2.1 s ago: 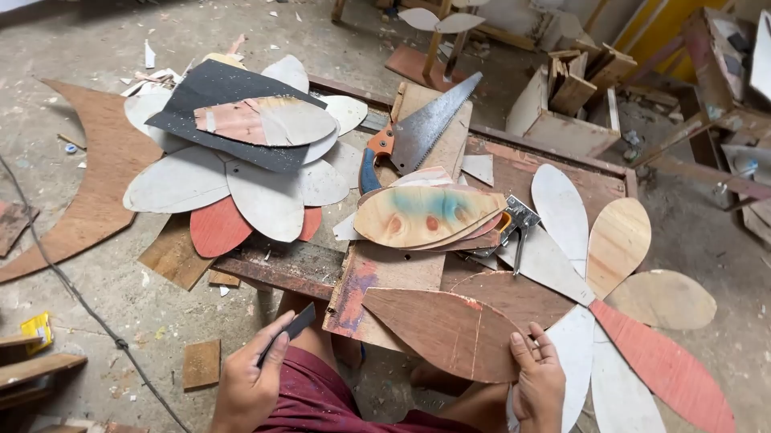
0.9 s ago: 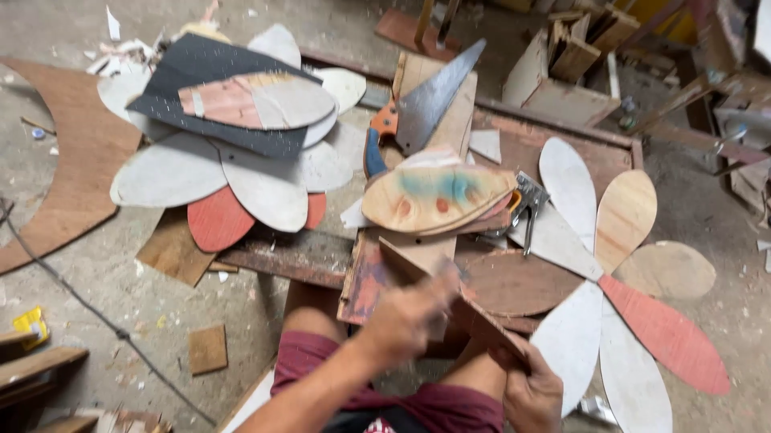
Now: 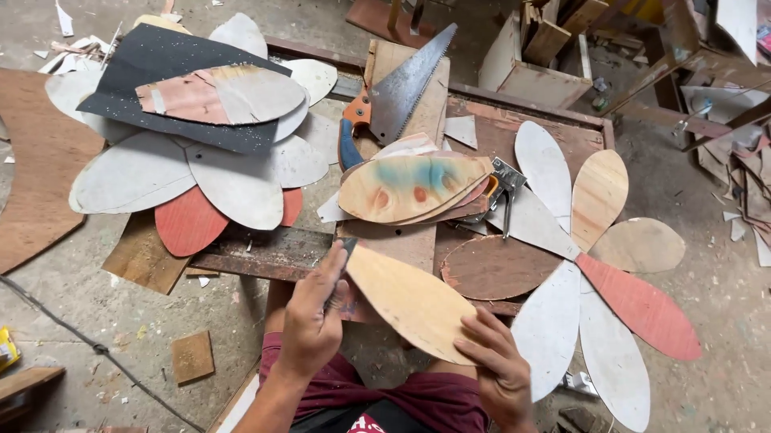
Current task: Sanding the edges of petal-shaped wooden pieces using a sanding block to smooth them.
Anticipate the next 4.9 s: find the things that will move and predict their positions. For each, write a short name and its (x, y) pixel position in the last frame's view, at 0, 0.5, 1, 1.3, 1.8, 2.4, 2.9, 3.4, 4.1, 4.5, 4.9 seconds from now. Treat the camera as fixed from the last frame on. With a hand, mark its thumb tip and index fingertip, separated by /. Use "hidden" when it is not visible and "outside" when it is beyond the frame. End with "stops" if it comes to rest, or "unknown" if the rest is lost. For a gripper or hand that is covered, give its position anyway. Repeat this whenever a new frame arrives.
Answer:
small dark sandpaper piece: (348, 250) (383, 288) (330, 255) (352, 254) (387, 252) (378, 257) (414, 276) (396, 268) (342, 249) (343, 239) (302, 295)
plain tan and brown wooden petal: (416, 306) (408, 292) (421, 293) (423, 297) (420, 309) (389, 315) (381, 313) (384, 311) (387, 309) (380, 312) (439, 289)
left hand: (340, 293)/(344, 250) (376, 317)/(385, 288) (329, 272)/(334, 247) (346, 266)/(353, 236) (402, 281)/(406, 253) (368, 295)/(380, 256) (385, 316)/(422, 282) (377, 311)/(405, 269) (336, 291)/(347, 245) (338, 272)/(342, 240) (302, 302)/(313, 273)
right hand: (471, 357)/(454, 345) (477, 326)/(496, 302) (475, 322)/(477, 317) (470, 330)/(471, 321) (470, 338)/(471, 328) (462, 356)/(449, 323) (466, 356)/(452, 319) (467, 354)/(448, 318) (468, 351)/(454, 319) (462, 348)/(448, 319) (490, 332)/(493, 315)

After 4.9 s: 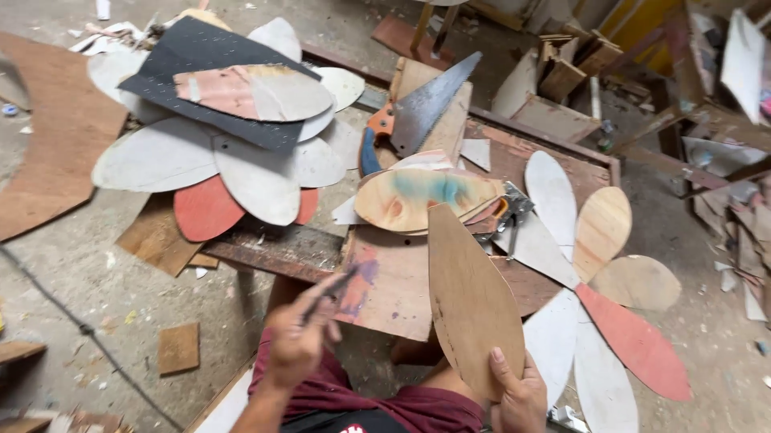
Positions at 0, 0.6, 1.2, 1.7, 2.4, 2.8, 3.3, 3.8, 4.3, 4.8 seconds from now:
small dark sandpaper piece: (328, 295) (315, 308) (309, 306) (311, 297) (315, 299) (311, 301) stops
plain tan and brown wooden petal: (473, 303) (533, 300) stops
teal-stained petal with red and dark back: (425, 198) (425, 198) (425, 198) (424, 200) (432, 218) (576, 186) (523, 213) (556, 268) (582, 279) (494, 281)
left hand: (328, 302)/(340, 275) (307, 322)/(313, 306) (302, 317)/(316, 318) (305, 310)/(315, 302) (309, 310)/(318, 303) (305, 311)/(314, 308) stops
right hand: (499, 356)/(502, 340) (503, 341)/(488, 335) (399, 258)/(431, 184) (400, 244)/(398, 199) (412, 261)/(436, 194) (595, 261)/(542, 202) (530, 286)/(493, 254) (528, 276)/(526, 268) (577, 296)/(580, 282) (511, 288)/(510, 268)

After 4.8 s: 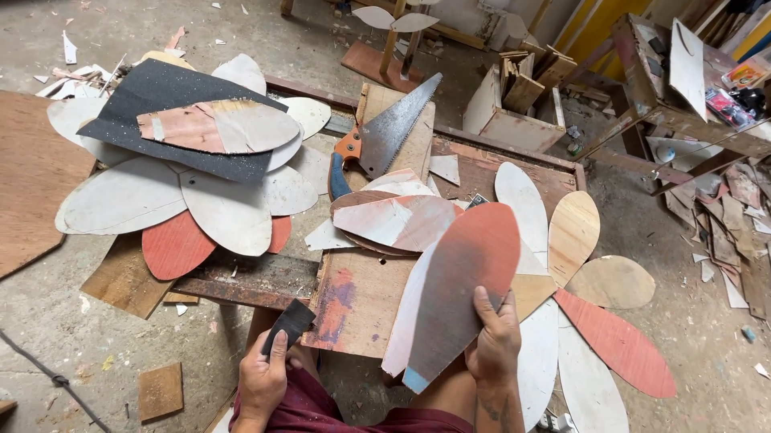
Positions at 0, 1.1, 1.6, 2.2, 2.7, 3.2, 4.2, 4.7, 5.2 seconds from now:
small dark sandpaper piece: (289, 326) (384, 295) (383, 255) (406, 321) (403, 245) (409, 267) (346, 294) (354, 321) (373, 315)
teal-stained petal with red and dark back: (464, 289) (425, 307) (383, 358) (425, 319) (399, 356) (422, 352) (456, 326) (488, 323) (438, 291)
left hand: (285, 337)/(292, 334) (393, 350)/(379, 289) (374, 267)/(409, 242) (385, 364)/(408, 326) (390, 268)/(404, 236) (389, 297)/(407, 270) (343, 322)/(342, 277) (344, 332)/(355, 309) (408, 328)/(401, 275)
right hand: (485, 293)/(484, 273) (448, 316)/(443, 300) (416, 360)/(413, 330) (446, 325)/(447, 308) (429, 366)/(422, 336) (449, 346)/(440, 323) (484, 334)/(464, 318) (515, 328)/(494, 318) (453, 305)/(447, 304)

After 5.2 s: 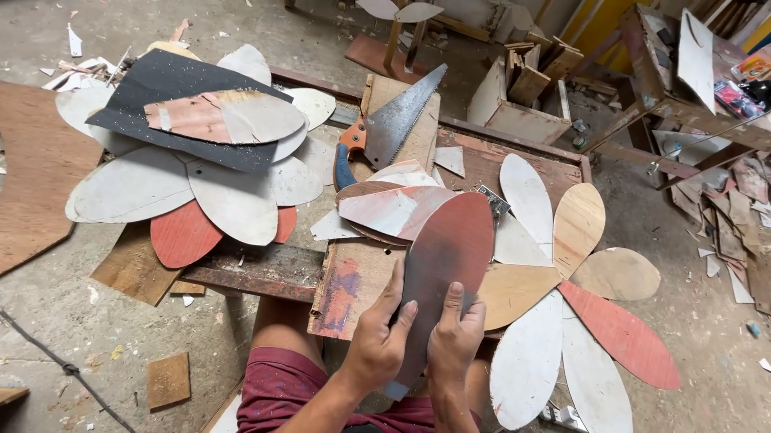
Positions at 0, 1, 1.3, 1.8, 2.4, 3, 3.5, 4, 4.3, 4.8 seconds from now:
small dark sandpaper piece: (378, 300) (423, 286) (393, 195) (468, 277) (448, 241) (333, 301) (326, 315) (304, 316) (312, 315) (280, 330)
teal-stained petal with red and dark back: (442, 277) (484, 252) (441, 289) (439, 262) (470, 286) (517, 303) (444, 286) (531, 301) stops
white and blue painted petal: (434, 293) (434, 293) (434, 293) (434, 293) (434, 293) (434, 293) (409, 352) (484, 366) (481, 355) (482, 349)
left hand: (413, 311)/(406, 259) (428, 333)/(427, 279) (383, 209)/(387, 175) (460, 320)/(470, 280) (438, 275)/(447, 237) (325, 315)/(330, 289) (319, 329)/(327, 303) (294, 329)/(299, 309) (305, 329)/(306, 304) (270, 345)/(274, 325)
right hand: (457, 290)/(451, 291) (497, 261)/(499, 269) (463, 293)/(434, 295) (457, 305)/(426, 278) (484, 292)/(464, 280) (542, 302)/(527, 292) (454, 294)/(487, 281) (563, 315)/(553, 304) (494, 280)/(527, 264) (422, 248)/(431, 178)

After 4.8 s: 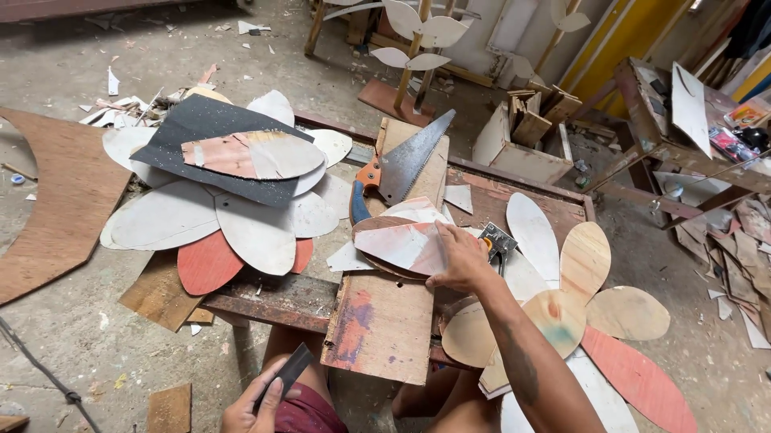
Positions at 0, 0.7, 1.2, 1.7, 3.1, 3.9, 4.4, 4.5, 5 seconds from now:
small dark sandpaper piece: (289, 370) (298, 363) (386, 287) (444, 319) (332, 273) (346, 285) (374, 301) (367, 298) (382, 310)
pink and white petal with knotty back: (412, 247) (419, 259) (399, 327) (390, 315) (417, 357) (415, 354) (430, 377) (427, 375) (437, 366)
left hand: (280, 386)/(284, 365) (290, 385)/(291, 358) (387, 312)/(394, 284) (420, 362)/(449, 330) (334, 299)/(330, 270) (339, 299)/(342, 275) (370, 324)/(380, 298) (362, 328)/(372, 296) (360, 324)/(385, 307)
right hand: (429, 288)/(438, 220) (475, 278)/(470, 265) (432, 347)/(427, 331) (448, 367)/(428, 356) (454, 379)/(449, 360) (476, 398)/(454, 371) (472, 397)/(473, 377) (471, 397)/(470, 377) (491, 411)/(473, 383)

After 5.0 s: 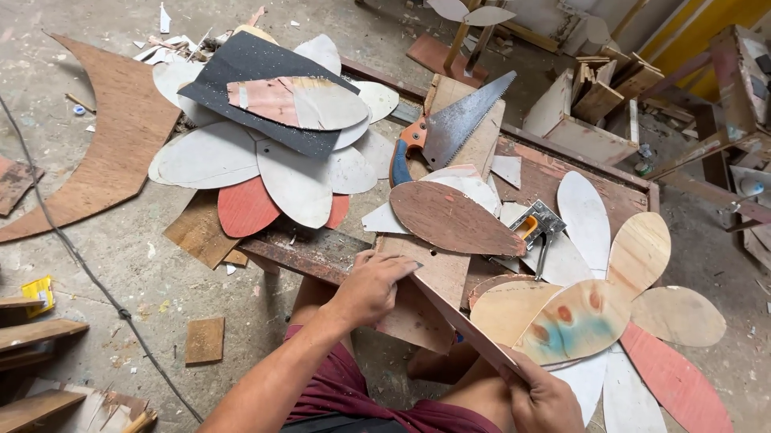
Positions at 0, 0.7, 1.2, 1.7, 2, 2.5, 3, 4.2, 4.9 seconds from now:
small dark sandpaper piece: (413, 268) (436, 292) (411, 285) (410, 288) (410, 282) (416, 285) (412, 287) (404, 263) (385, 312)
pink and white petal with knotty back: (470, 331) (465, 331) (455, 351) (442, 344) (440, 346) (444, 346) (440, 348) (436, 340) (438, 340)
left hand: (390, 278)/(417, 265) (411, 318)/(446, 306) (397, 304)/(422, 289) (397, 330)/(418, 299) (402, 323)/(415, 290) (415, 328)/(419, 294) (409, 335)/(416, 294) (399, 272)/(412, 241) (396, 278)/(396, 279)
right hand: (510, 382)/(496, 353) (509, 399)/(484, 357) (480, 416)/(463, 365) (411, 393)/(445, 330) (425, 398)/(440, 331) (426, 392)/(442, 330) (421, 395)/(439, 332) (423, 402)/(439, 328) (425, 404)/(437, 327)

